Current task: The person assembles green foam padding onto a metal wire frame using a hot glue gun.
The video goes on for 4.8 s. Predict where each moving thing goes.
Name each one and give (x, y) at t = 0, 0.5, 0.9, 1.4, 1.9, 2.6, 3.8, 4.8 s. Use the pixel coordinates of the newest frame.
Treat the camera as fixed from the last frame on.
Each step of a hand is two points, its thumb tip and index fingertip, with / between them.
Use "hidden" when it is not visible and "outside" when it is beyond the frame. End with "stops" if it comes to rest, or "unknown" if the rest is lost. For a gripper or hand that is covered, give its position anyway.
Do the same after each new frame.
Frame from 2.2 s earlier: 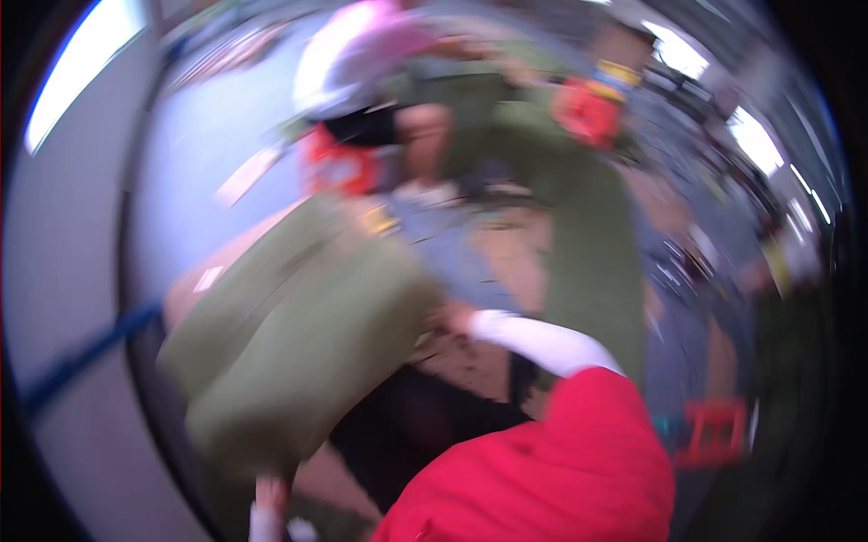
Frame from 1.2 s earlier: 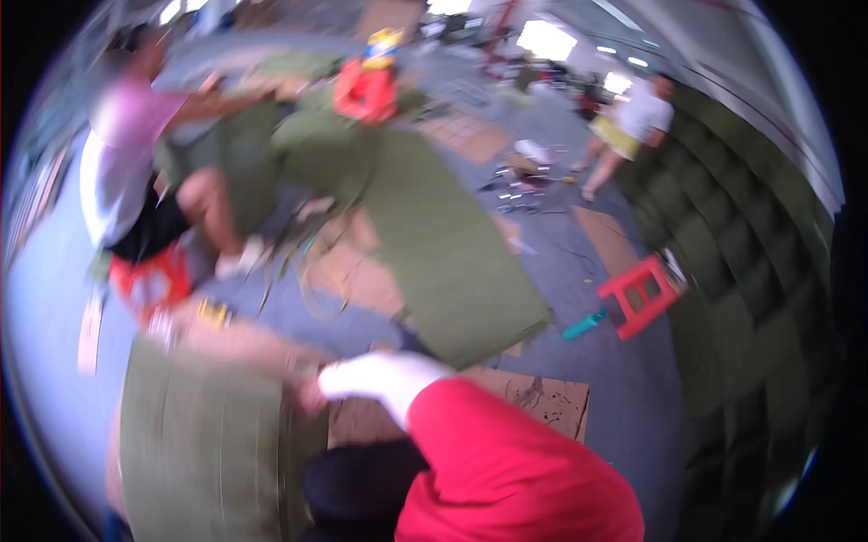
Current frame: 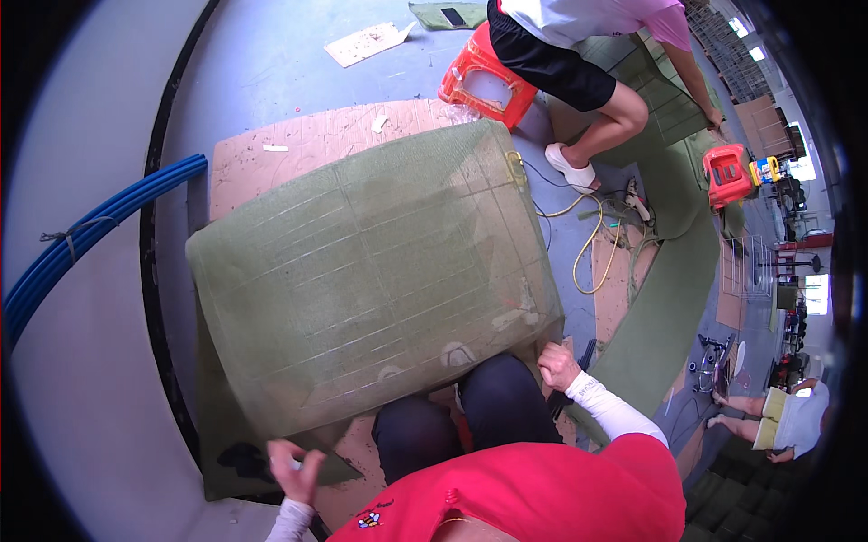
wire frame covered in green foam: (373, 275) (387, 272) (371, 286) (370, 290) (378, 299) (381, 307) (384, 296) (387, 297)
left hand: (319, 459)/(303, 450) (288, 429)/(277, 425) (291, 431)/(281, 428) (310, 450)/(305, 446) (300, 441)/(294, 438) (334, 453)/(327, 445) (336, 444)/(325, 438) (392, 144)/(367, 175)
right hand: (543, 366)/(545, 366) (550, 369)/(547, 370) (537, 238)/(543, 250) (550, 252)/(557, 268) (555, 257)/(559, 273) (548, 293)/(547, 292) (537, 345)/(542, 340) (549, 350)/(543, 342)

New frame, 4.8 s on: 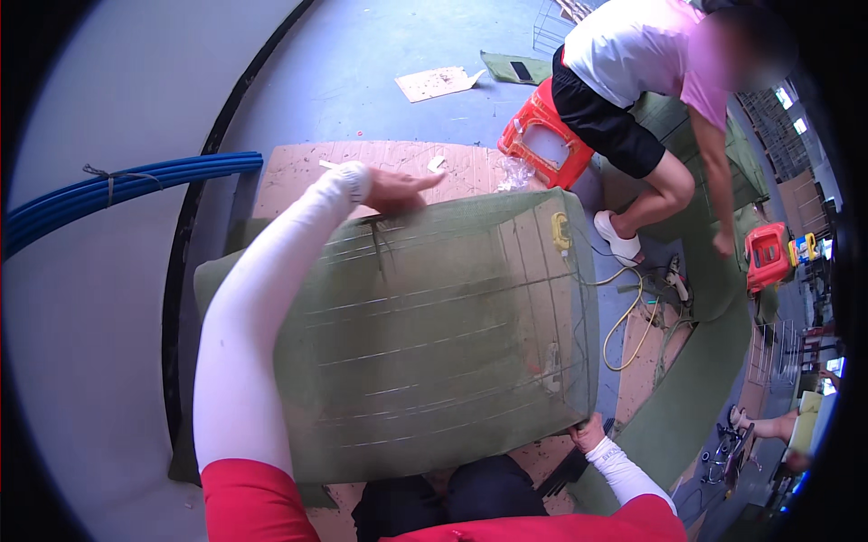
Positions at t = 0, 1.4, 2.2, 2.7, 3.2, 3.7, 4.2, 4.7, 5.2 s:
wire frame covered in green foam: (411, 336) (415, 344) (396, 339) (400, 348) (393, 349) (392, 350) (381, 348) (390, 342) (397, 339)
left hand: (446, 173)/(416, 204) (490, 220)/(470, 216) (411, 199)/(397, 194) (410, 226)/(392, 223) (379, 225)/(365, 209) (352, 243)/(329, 240) (287, 254)/(269, 248) (274, 266)/(254, 249) (267, 272)/(250, 263)
right hand: (566, 421)/(562, 412) (615, 407)/(618, 394) (478, 211)/(477, 208) (439, 209)/(442, 178) (393, 233)/(413, 218) (381, 230)/(386, 208) (342, 239)/(368, 231) (337, 240)/(359, 234) (406, 220)/(423, 209)

